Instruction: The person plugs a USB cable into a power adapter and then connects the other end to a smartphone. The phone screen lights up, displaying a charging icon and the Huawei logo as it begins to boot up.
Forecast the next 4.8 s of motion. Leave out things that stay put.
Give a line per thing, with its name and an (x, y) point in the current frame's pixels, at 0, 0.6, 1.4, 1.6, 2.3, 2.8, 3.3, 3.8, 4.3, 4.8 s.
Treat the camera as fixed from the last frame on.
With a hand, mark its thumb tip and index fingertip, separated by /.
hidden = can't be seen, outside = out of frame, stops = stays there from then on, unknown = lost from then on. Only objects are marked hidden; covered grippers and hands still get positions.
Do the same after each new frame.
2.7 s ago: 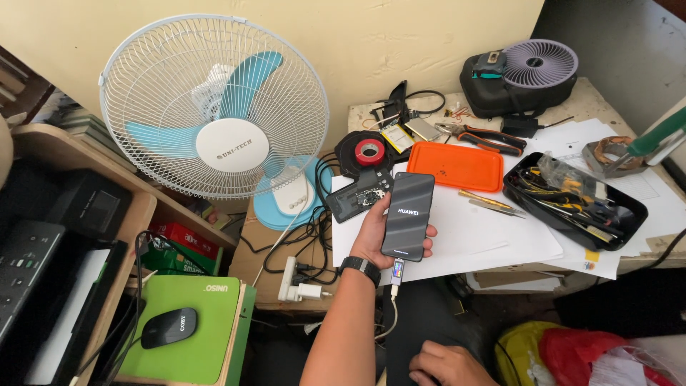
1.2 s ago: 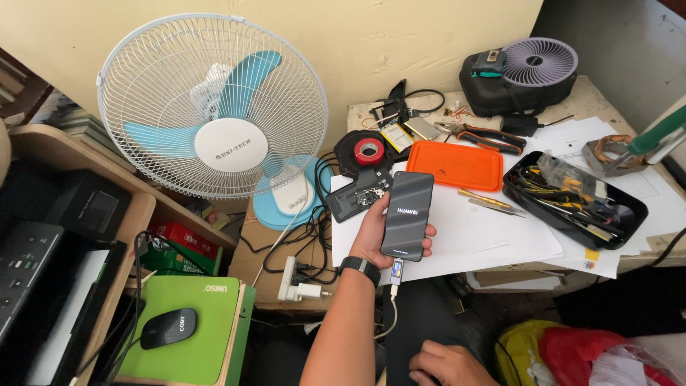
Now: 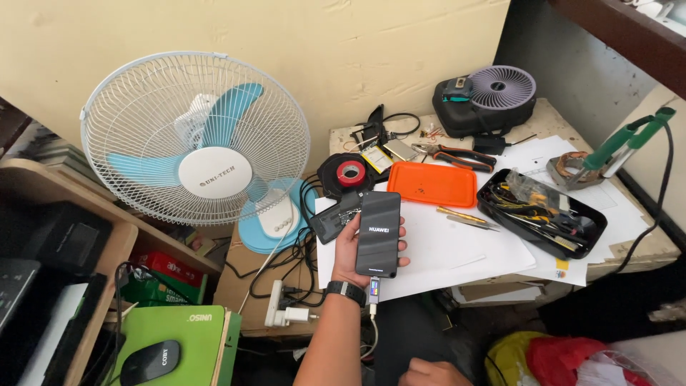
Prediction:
left hand: (362, 211)/(403, 219) (358, 215)/(396, 217) (358, 216)/(395, 216) (358, 216)/(397, 218) (352, 212)/(397, 223) (350, 210)/(394, 224) (350, 211)/(393, 225) (348, 211)/(390, 223) stops

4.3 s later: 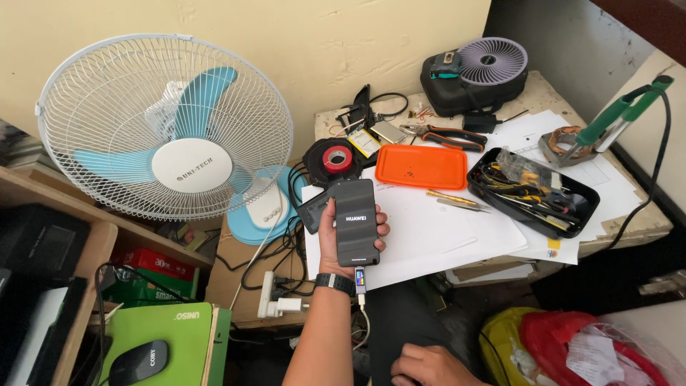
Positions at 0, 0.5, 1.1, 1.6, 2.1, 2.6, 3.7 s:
right hand: (392, 376)/(399, 378) (391, 376)/(398, 378) (387, 330)/(384, 323) (368, 270)/(347, 271) (362, 266)/(345, 271) (362, 268)/(347, 272) (363, 271)/(346, 274)

